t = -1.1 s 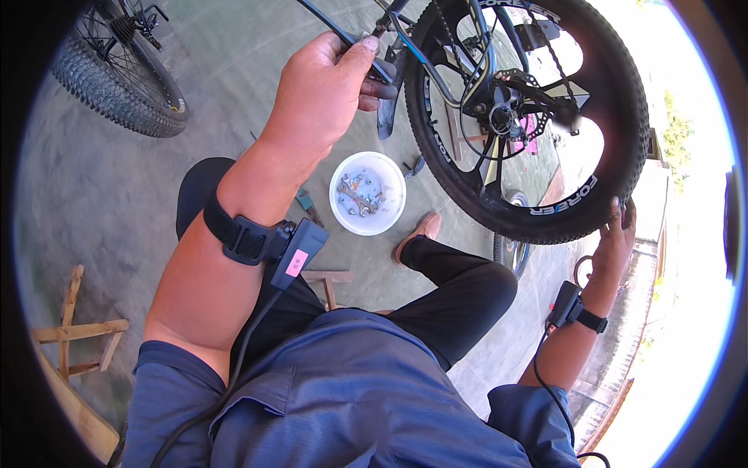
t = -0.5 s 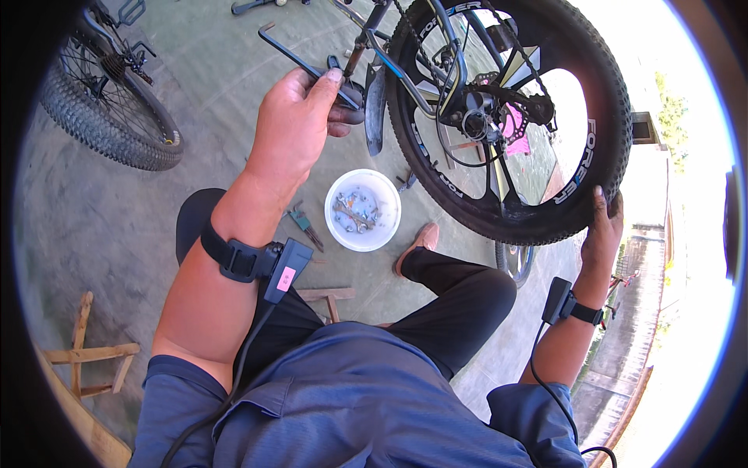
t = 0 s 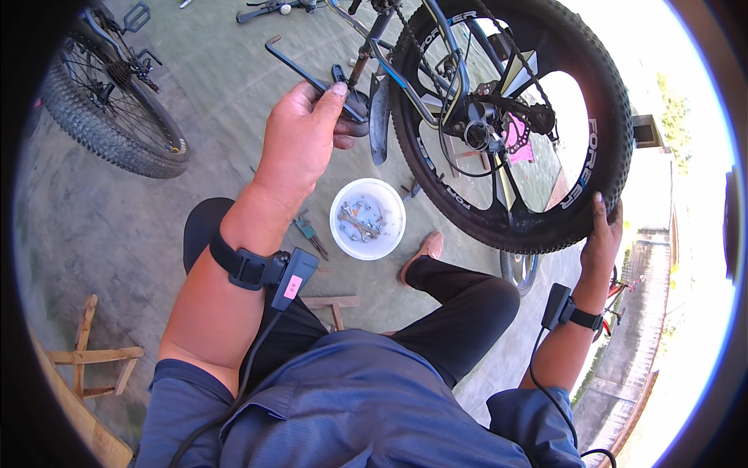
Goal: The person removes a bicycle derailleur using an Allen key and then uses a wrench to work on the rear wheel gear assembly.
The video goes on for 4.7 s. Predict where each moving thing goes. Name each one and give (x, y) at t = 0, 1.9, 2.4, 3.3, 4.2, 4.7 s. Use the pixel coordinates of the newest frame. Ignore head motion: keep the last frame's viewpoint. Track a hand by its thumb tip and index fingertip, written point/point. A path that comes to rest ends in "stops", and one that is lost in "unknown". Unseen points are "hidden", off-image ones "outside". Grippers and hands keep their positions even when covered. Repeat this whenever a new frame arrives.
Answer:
black L-shaped Allen key: (309, 77) (315, 81) (311, 79) (320, 90) (320, 110) (327, 116)
black fat-tire mag wheel: (507, 123) (508, 127) (506, 121) (501, 129) (517, 148) (523, 152)
left hand: (342, 86)/(347, 97) (346, 89)/(350, 99) (344, 88)/(349, 99) (351, 103)/(349, 103) (338, 125)/(333, 128) (341, 129)/(337, 132)
right hand: (601, 194)/(603, 187) (595, 200)/(598, 192) (579, 218)/(583, 209) (564, 234)/(563, 220) (540, 271)/(532, 243) (537, 270)/(535, 244)

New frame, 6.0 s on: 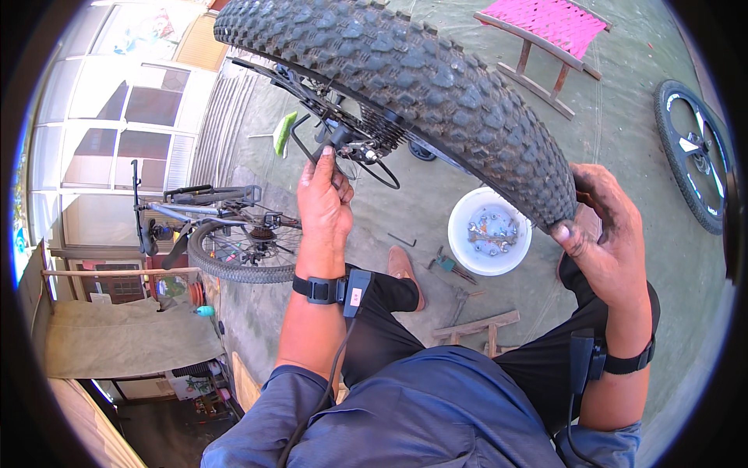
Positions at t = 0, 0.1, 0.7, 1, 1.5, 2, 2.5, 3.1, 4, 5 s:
black L-shaped Allen key: (304, 146) (304, 146) (310, 144) (309, 138) (330, 130) (328, 136) (334, 152) (335, 154) (328, 185) hidden
black fat-tire mag wheel: (421, 105) (420, 106) (416, 101) (411, 102) (415, 98) (408, 96) (420, 90) (423, 87) (454, 67) (452, 65)
left hand: (328, 150)/(331, 154) (330, 150)/(332, 154) (334, 148)/(337, 155) (328, 140)/(334, 146) (335, 133)/(348, 143) (329, 143)/(346, 148) (354, 160)/(358, 157) (352, 161)/(360, 159) (335, 193)/(346, 188) unknown
right hand: (553, 234)/(568, 182) (553, 235)/(567, 183) (554, 232)/(564, 178) (554, 233)/(564, 178) (559, 230)/(563, 173) (562, 234)/(561, 169) (587, 226)/(582, 154) (595, 225)/(588, 154) (603, 210)/(627, 153) (605, 162)/(622, 113)

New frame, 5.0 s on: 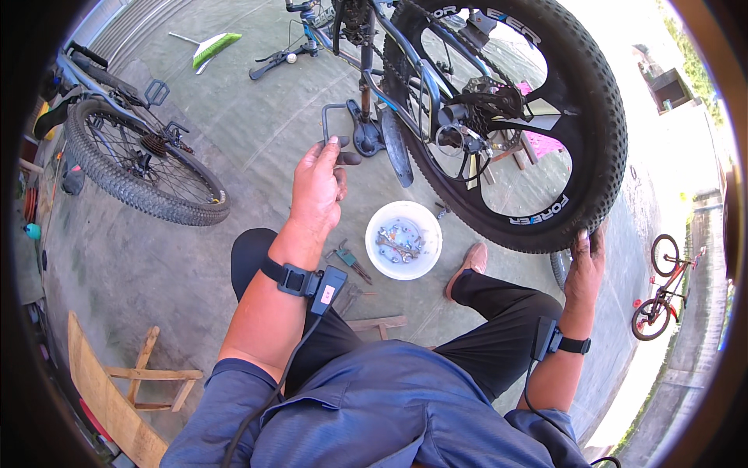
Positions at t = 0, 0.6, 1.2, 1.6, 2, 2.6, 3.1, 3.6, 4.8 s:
black L-shaped Allen key: hidden (327, 134) (327, 136) (335, 137) (336, 136) (345, 138) (346, 138) (354, 141) (360, 143)
right hand: (584, 232)/(591, 213) (477, 167)/(492, 149) (462, 160)/(470, 148) (460, 162)/(469, 146) (460, 165)/(476, 142) (459, 163)/(476, 146) (456, 167)/(475, 144) (463, 170)/(481, 139) (462, 169)/(475, 145)

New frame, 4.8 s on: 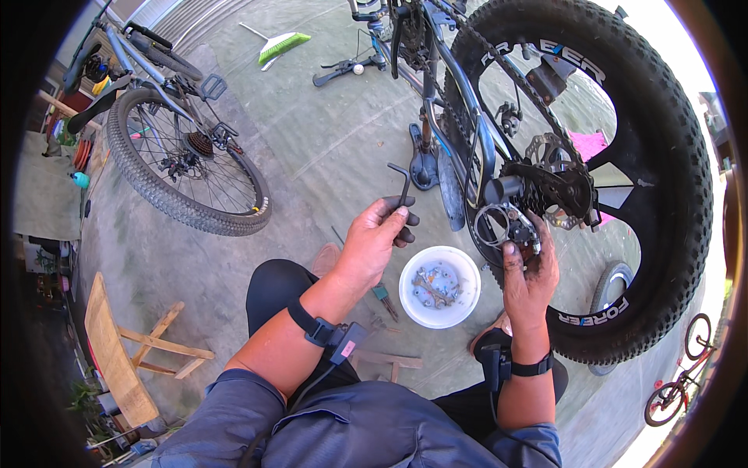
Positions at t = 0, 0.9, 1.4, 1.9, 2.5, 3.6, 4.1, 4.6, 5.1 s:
black L-shaped Allen key: (404, 191) (408, 198) (410, 201) (416, 191) (421, 200) (419, 193) (391, 184) (380, 186) (384, 185)
rear derailleur: (517, 226) (517, 226) (525, 224) (533, 220) (537, 228) (541, 219) (549, 203) stops
right hand: (508, 244)/(529, 217) (509, 246)/(530, 217) (517, 244)/(535, 216) (524, 244)/(542, 217) (537, 248)/(546, 225) (537, 245)/(547, 224) (554, 219)/(564, 202) stops

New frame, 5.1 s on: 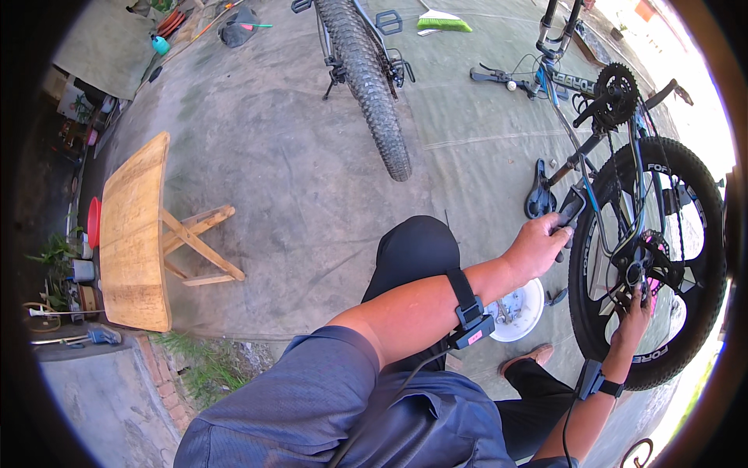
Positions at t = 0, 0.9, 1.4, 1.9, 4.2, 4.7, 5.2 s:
right hand: (639, 286)/(642, 280) (639, 285)/(642, 280) (639, 285)/(641, 279) (638, 284)/(640, 280) (630, 292)/(630, 287) (677, 340)/(692, 334) (676, 362)/(681, 362)

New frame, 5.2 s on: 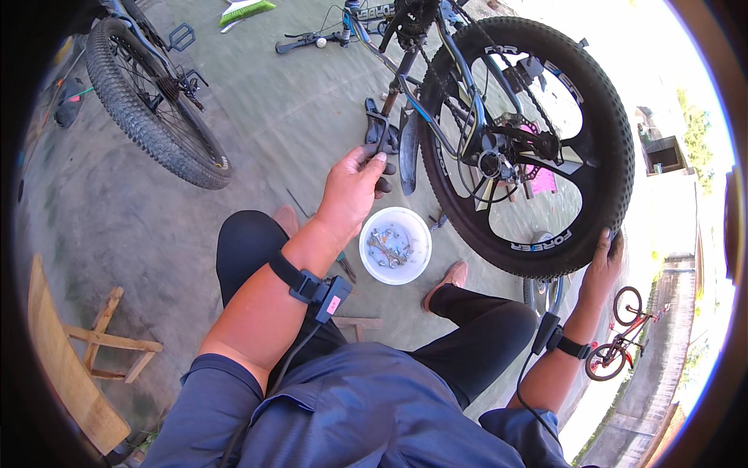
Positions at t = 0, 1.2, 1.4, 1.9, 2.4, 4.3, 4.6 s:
right hand: (606, 231)/(613, 227) (638, 200)/(646, 185) (624, 206)/(638, 186) (601, 251)/(612, 235) (594, 253)/(604, 238) (577, 254)/(588, 237) (576, 254)/(588, 238)

